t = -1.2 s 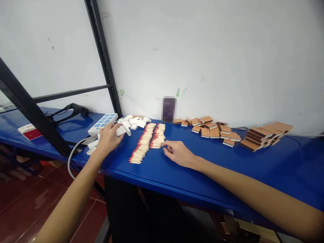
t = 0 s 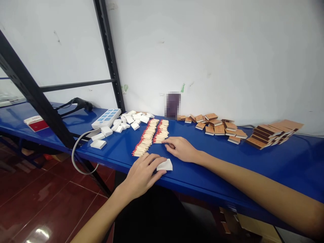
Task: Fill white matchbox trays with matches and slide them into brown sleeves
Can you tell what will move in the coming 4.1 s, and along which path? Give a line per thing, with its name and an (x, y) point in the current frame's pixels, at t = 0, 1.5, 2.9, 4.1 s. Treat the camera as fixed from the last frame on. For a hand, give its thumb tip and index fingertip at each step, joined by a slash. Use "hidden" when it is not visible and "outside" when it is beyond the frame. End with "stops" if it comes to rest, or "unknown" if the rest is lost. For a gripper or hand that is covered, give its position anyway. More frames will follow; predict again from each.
red-tipped match: hidden hidden (164, 155) (164, 171)
left hand: (164, 170)/(167, 161) (165, 177)/(165, 167) (161, 173)/(160, 162) (161, 172)/(160, 163)
right hand: (167, 146)/(162, 145) (165, 151)/(165, 153) (167, 156)/(169, 157) (166, 148)/(165, 151)

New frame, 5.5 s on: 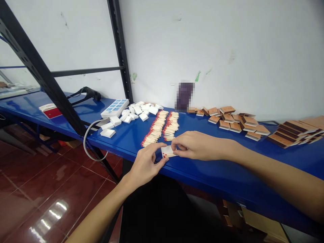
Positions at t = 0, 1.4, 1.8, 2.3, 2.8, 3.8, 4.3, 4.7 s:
red-tipped match: hidden (170, 141) (170, 142) (170, 144) (168, 154) hidden hidden hidden
left hand: (168, 157)/(167, 146) (168, 161)/(169, 150) (168, 160)/(169, 149) (167, 160)/(169, 149) (167, 160)/(166, 144) (168, 160)/(170, 158) (166, 157)/(162, 149) (167, 158)/(167, 150)
right hand: (175, 153)/(178, 154) (174, 140)/(175, 143) (174, 142)/(177, 144) (176, 144)/(179, 146) (173, 156)/(176, 156) (175, 141)/(176, 141) (176, 138)/(179, 140) (171, 145)/(174, 146)

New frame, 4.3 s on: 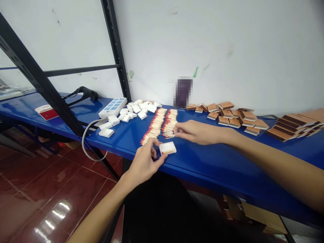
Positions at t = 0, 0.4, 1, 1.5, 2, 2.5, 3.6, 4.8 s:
left hand: (165, 155)/(161, 147) (166, 156)/(167, 148) (168, 157)/(170, 152) (165, 154)/(161, 144) (167, 156)/(169, 151) (167, 158)/(171, 154) (166, 156)/(166, 154) (167, 157)/(168, 149)
right hand: (175, 135)/(178, 137) (170, 142)/(173, 144) (173, 136)/(175, 138) (175, 134)/(178, 137) (172, 139)/(178, 142) (173, 135)/(174, 136) (171, 135)/(172, 138) (171, 134)/(172, 136)

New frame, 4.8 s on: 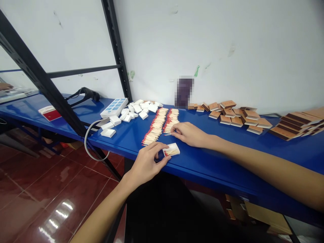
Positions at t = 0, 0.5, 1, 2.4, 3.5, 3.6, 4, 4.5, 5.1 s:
left hand: (169, 156)/(169, 149) (169, 156)/(170, 148) (167, 154)/(164, 137) (169, 156)/(169, 148) stops
right hand: (172, 133)/(173, 136) (173, 133)/(174, 136) (174, 139)/(178, 142) (175, 135)/(178, 138) (173, 131)/(171, 132) (172, 131)/(171, 132) (172, 131)/(171, 132) (172, 132)/(174, 134) (174, 132)/(176, 134)

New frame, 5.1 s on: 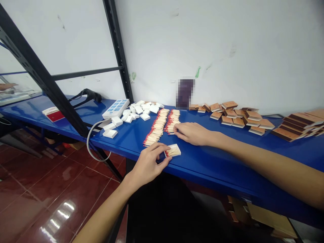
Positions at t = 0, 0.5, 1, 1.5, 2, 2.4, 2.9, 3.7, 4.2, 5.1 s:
red-tipped match: hidden hidden hidden hidden (170, 133) (171, 136) (169, 149) hidden hidden hidden
left hand: (170, 157)/(172, 151) (170, 157)/(172, 151) (170, 157)/(170, 142) (171, 158)/(173, 151) (170, 158)/(172, 153) (170, 158)/(174, 153) (170, 158)/(171, 143) (170, 157)/(172, 150) (171, 157)/(172, 151) (170, 158)/(166, 141)
right hand: (176, 133)/(178, 135) (174, 134)/(177, 136) (178, 135)/(181, 138) (175, 146)/(176, 147) (174, 133)/(174, 135) (173, 134)/(176, 137) (173, 151)/(178, 154) (175, 131)/(177, 134) (174, 132)/(175, 134) (175, 146)/(180, 149)

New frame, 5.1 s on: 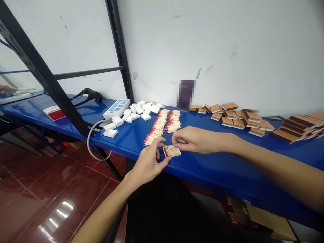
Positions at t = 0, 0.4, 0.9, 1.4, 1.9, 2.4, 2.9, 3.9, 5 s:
red-tipped match: hidden hidden hidden (172, 136) (170, 148) hidden hidden hidden hidden
left hand: (170, 158)/(166, 141) (170, 157)/(172, 154) (170, 156)/(176, 151) (172, 158)/(175, 146) (170, 156)/(171, 147) (171, 157)/(172, 153) (171, 158)/(172, 150) (171, 158)/(172, 153) (171, 158)/(172, 153)
right hand: (176, 147)/(180, 149) (174, 134)/(175, 135) (175, 132)/(174, 134) (174, 135)/(176, 137) (173, 151)/(176, 153) (172, 132)/(174, 135) (172, 133)/(173, 134) (172, 132)/(174, 135) (174, 131)/(174, 135)

